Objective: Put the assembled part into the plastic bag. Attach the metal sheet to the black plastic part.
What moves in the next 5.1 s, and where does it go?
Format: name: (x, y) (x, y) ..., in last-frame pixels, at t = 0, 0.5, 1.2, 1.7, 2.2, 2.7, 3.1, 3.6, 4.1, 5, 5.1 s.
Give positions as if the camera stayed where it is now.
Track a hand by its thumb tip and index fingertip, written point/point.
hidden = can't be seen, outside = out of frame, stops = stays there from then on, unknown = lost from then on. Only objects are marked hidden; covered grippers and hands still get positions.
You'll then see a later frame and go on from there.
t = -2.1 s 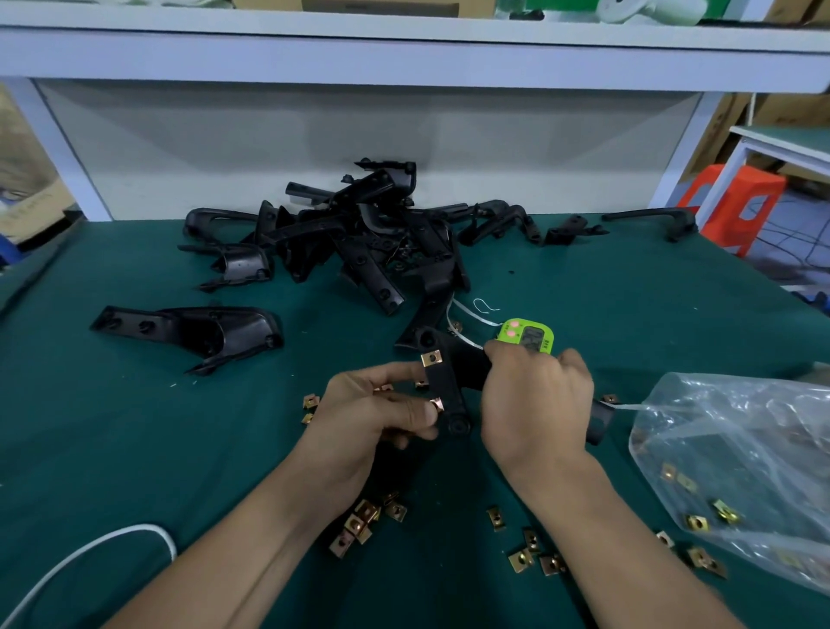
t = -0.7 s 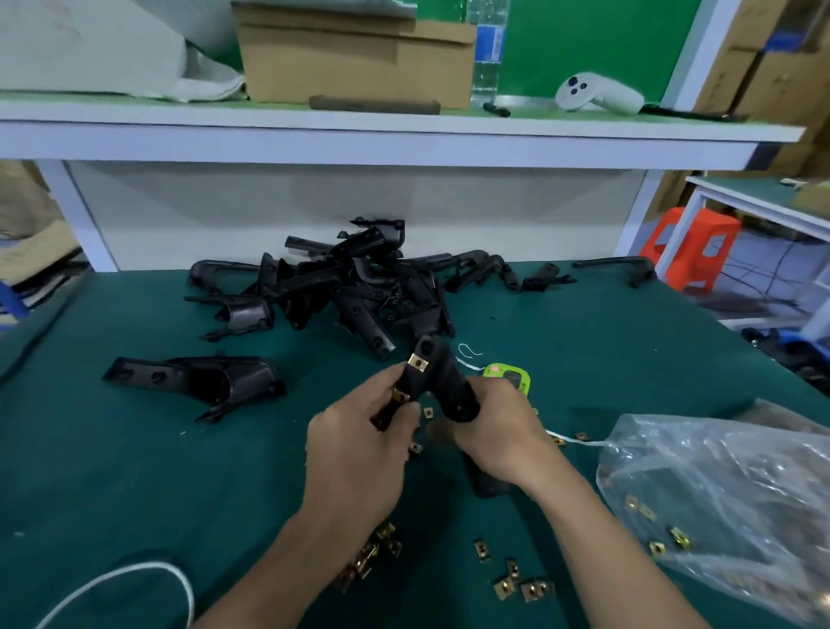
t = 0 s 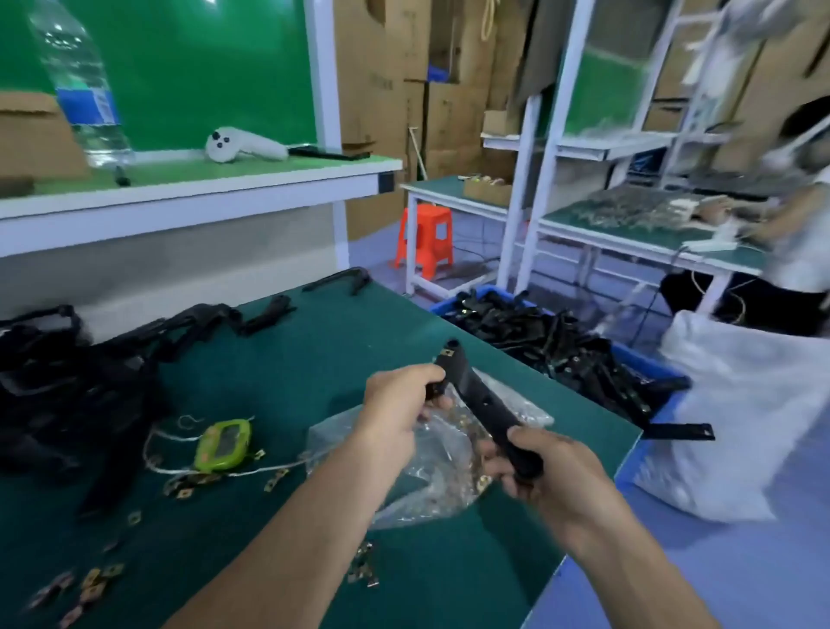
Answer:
black plastic part: (17, 454) (17, 454) (17, 454) outside (84, 468) (168, 442) (164, 468) (158, 459) (142, 488) (113, 508) (97, 548)
brass metal clip: hidden hidden hidden hidden hidden hidden hidden (43, 555) (58, 560) (92, 549) (95, 548)
left hand: (437, 376)/(439, 377) (453, 336)/(460, 318) (21, 541)/(40, 514) (64, 571)/(60, 549) (62, 568)/(56, 562) (74, 576)/(98, 542) (94, 577)/(94, 571) (57, 552)/(58, 541) (90, 550)/(67, 564) (56, 571)/(77, 534) (47, 583)/(83, 535)
right hand: (504, 440)/(486, 441) (470, 359)/(466, 355) (101, 442)/(115, 412) (67, 442)/(50, 425) (117, 509)/(116, 500) (167, 515)/(178, 483) (173, 500)/(185, 493) (181, 498)/(164, 496) (158, 520)/(149, 497) (124, 545)/(98, 512) (110, 567)/(81, 542)

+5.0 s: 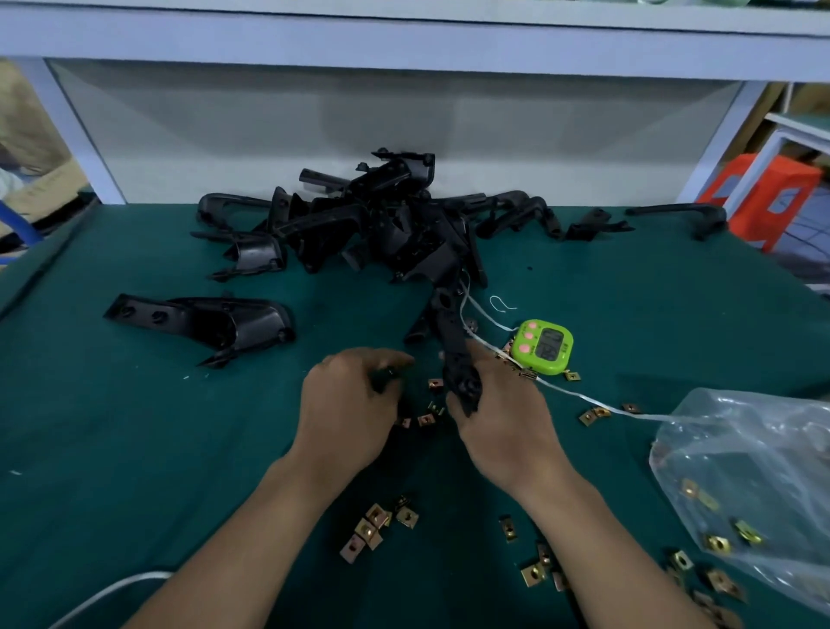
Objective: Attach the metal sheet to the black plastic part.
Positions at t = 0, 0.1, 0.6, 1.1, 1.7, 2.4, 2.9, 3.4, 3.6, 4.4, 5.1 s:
black plastic part: (456, 357) (434, 386) (501, 330) (506, 377) (506, 370) (570, 346) (569, 350) (530, 353) (502, 362) (526, 331) (492, 382)
brass metal clip: (432, 384) (435, 385) (450, 389) (435, 380) (455, 394) hidden hidden hidden hidden hidden hidden
brass metal clip: hidden hidden hidden hidden hidden hidden hidden hidden hidden (452, 374) (434, 371)
left hand: (393, 382)/(414, 361) (387, 388)/(418, 364) (440, 405)/(456, 378) (422, 360)/(435, 376) (465, 400)/(448, 387) (395, 375)/(417, 359) (407, 396)/(434, 384) (406, 377)/(402, 332) (438, 408)/(448, 381) (440, 382)/(448, 366) (430, 375)/(433, 359)
right hand: (447, 394)/(439, 353) (435, 408)/(423, 372) (456, 390)/(465, 371) (500, 386)/(511, 381) (524, 377)/(532, 373) (556, 353)/(578, 371) (566, 370)/(569, 377) (535, 391)/(511, 378) (482, 389)/(491, 394) (465, 353)/(466, 367) (504, 399)/(506, 378)

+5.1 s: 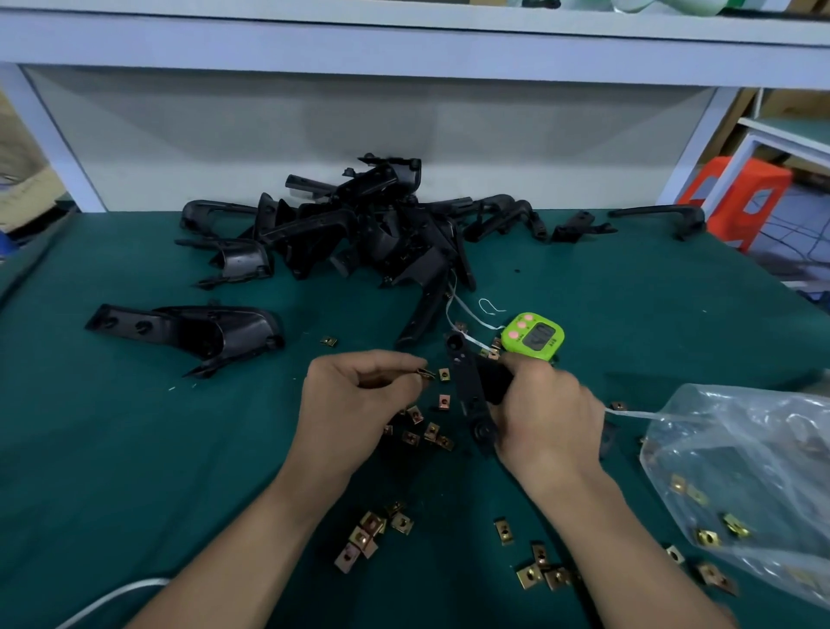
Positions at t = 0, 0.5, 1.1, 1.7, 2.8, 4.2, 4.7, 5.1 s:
black plastic part: (482, 384) (469, 384) (470, 386) (471, 385) (457, 393) (507, 333) stops
brass metal clip: (425, 375) (426, 376) (426, 377) (441, 375) hidden (483, 311) stops
left hand: (421, 378)/(424, 362) (435, 376)/(431, 363) (436, 383)/(430, 372) (437, 387)/(430, 384) (428, 390)/(429, 351) (457, 415)/(475, 370) (407, 396)/(451, 386) (425, 408)/(440, 396)
right hand: (495, 400)/(496, 379) (508, 397)/(498, 388) (528, 389)/(498, 372) (534, 411)/(498, 392) (519, 414)/(491, 403) (513, 348)/(524, 352) (511, 348)/(519, 358) (509, 352)/(519, 367)

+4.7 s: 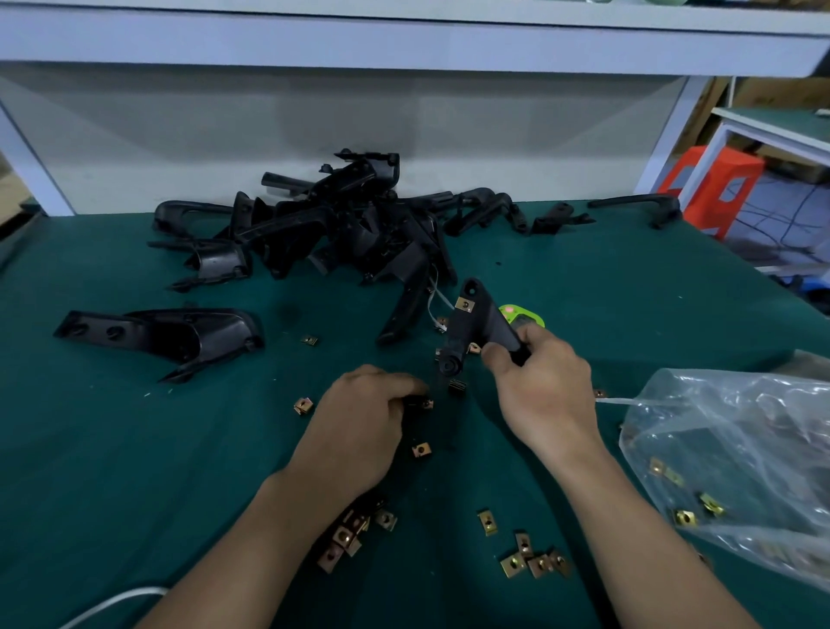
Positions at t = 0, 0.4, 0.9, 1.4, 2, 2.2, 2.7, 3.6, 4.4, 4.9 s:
black plastic part: (488, 324) (486, 327) (482, 326) (474, 331) (458, 343) (459, 342) (460, 340) (457, 351) (449, 358) (446, 356)
brass metal clip: (464, 305) (461, 306) (458, 308) (451, 313) (427, 328) (430, 325) (432, 322) (426, 332) (418, 340) (415, 341)
brass metal clip: hidden hidden hidden (387, 351) (402, 372) (398, 367) (405, 369) (410, 378) stops
left hand: (390, 392)/(433, 380) (407, 403)/(422, 390) (416, 381)/(423, 384) (389, 364)/(396, 339) (403, 350)/(402, 379) (392, 339)/(386, 392) (402, 356)/(409, 364) (410, 373)/(411, 356) (402, 375)/(405, 367) (405, 374)/(421, 371)
right hand: (492, 340)/(501, 350) (489, 344)/(500, 359) (487, 344)/(500, 361) (481, 349)/(494, 363) (457, 356)/(471, 368) (457, 354)/(470, 366) (457, 354)/(476, 372) (452, 361)/(468, 375) (445, 371)/(461, 377) (447, 368)/(461, 372)

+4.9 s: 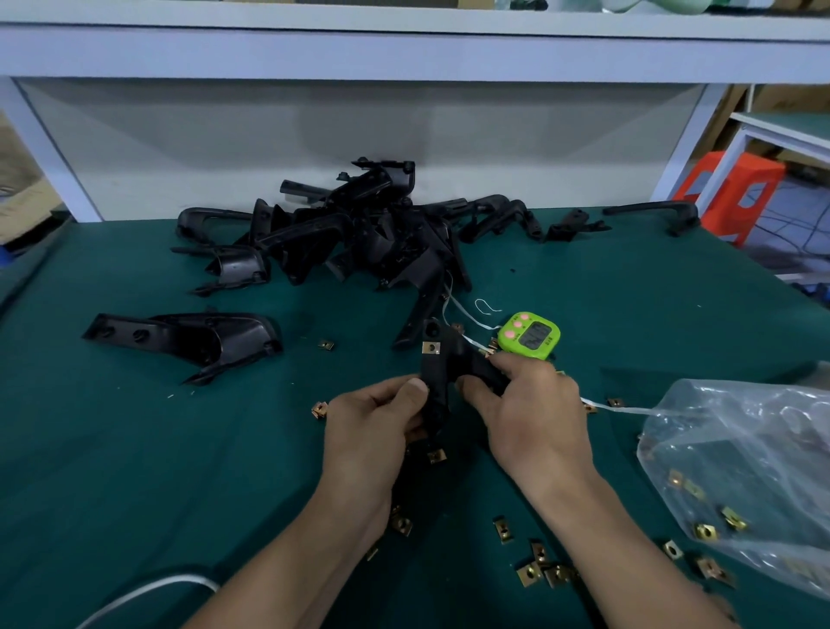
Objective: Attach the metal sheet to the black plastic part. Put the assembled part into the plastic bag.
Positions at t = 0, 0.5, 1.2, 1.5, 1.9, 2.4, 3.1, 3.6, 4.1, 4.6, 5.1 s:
black plastic part: (462, 363) (461, 360) (501, 347) (764, 441) outside hidden hidden hidden hidden hidden hidden
black plastic part: (427, 296) (427, 296) (427, 296) (427, 296) (427, 296) (427, 296) (427, 296) (432, 296) (393, 285) (474, 364) (468, 386)
brass metal clip: (431, 348) (429, 346) (467, 301) (702, 311) outside hidden hidden hidden hidden hidden hidden
brass metal clip: (425, 389) (423, 388) (448, 346) hidden hidden hidden hidden hidden hidden hidden hidden
left hand: (421, 380)/(438, 378) (439, 398)/(418, 320) (464, 349)/(439, 397) (729, 337)/(685, 377) outside outside (660, 355)/(657, 345) (430, 369)/(417, 342) (448, 407)/(450, 397) (405, 360)/(414, 348) (392, 377)/(395, 364)
right hand: (463, 374)/(476, 379) (460, 371)/(476, 384) (489, 370)/(503, 384) (739, 446)/(749, 447) outside outside (790, 398)/(754, 378) (455, 279)/(460, 265) (420, 299)/(400, 246) (485, 371)/(479, 328) (468, 402)/(477, 371)

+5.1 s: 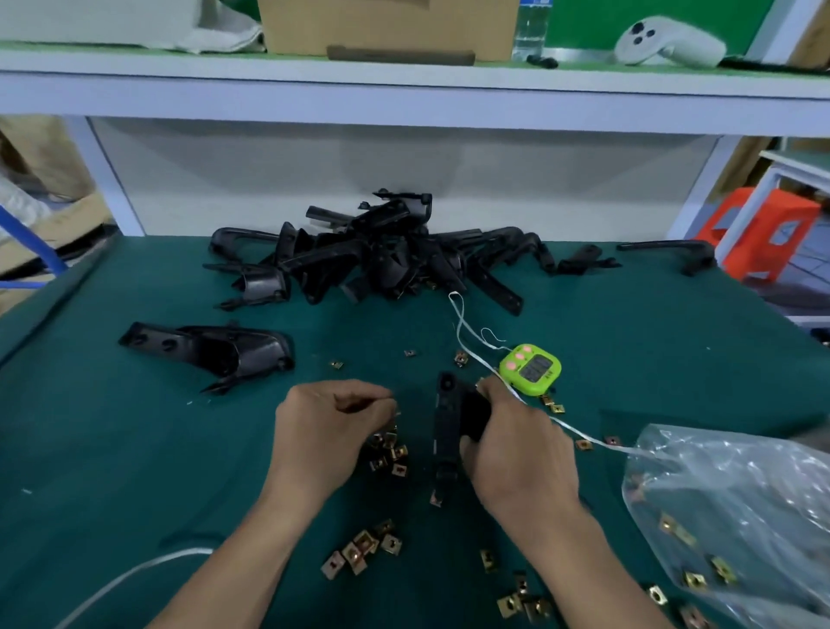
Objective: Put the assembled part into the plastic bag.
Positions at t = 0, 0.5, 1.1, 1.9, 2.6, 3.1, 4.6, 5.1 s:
black plastic part: (467, 415) (478, 411) (475, 411) (473, 419) (474, 424) (474, 426) (490, 414) (490, 413)
brass metal clip: hidden hidden hidden (423, 408) (440, 425) (437, 430) (474, 396) (474, 396)
brass metal clip: (437, 498) (437, 498) (437, 498) (437, 498) (437, 498) (437, 498) (437, 498) (436, 442)
left hand: (393, 401)/(395, 390) (394, 426)/(407, 419) (416, 449)/(421, 446) (418, 411)/(444, 395) (435, 422)/(443, 435) (434, 427)/(437, 413) (425, 470)/(447, 449) (430, 428)/(441, 443)
right hand: (464, 431)/(474, 401) (462, 414)/(481, 411) (462, 422)/(473, 411) (483, 423)/(488, 410) (493, 428)/(484, 409) (489, 433)/(482, 412) (495, 426)/(507, 414) (493, 428)/(498, 405)

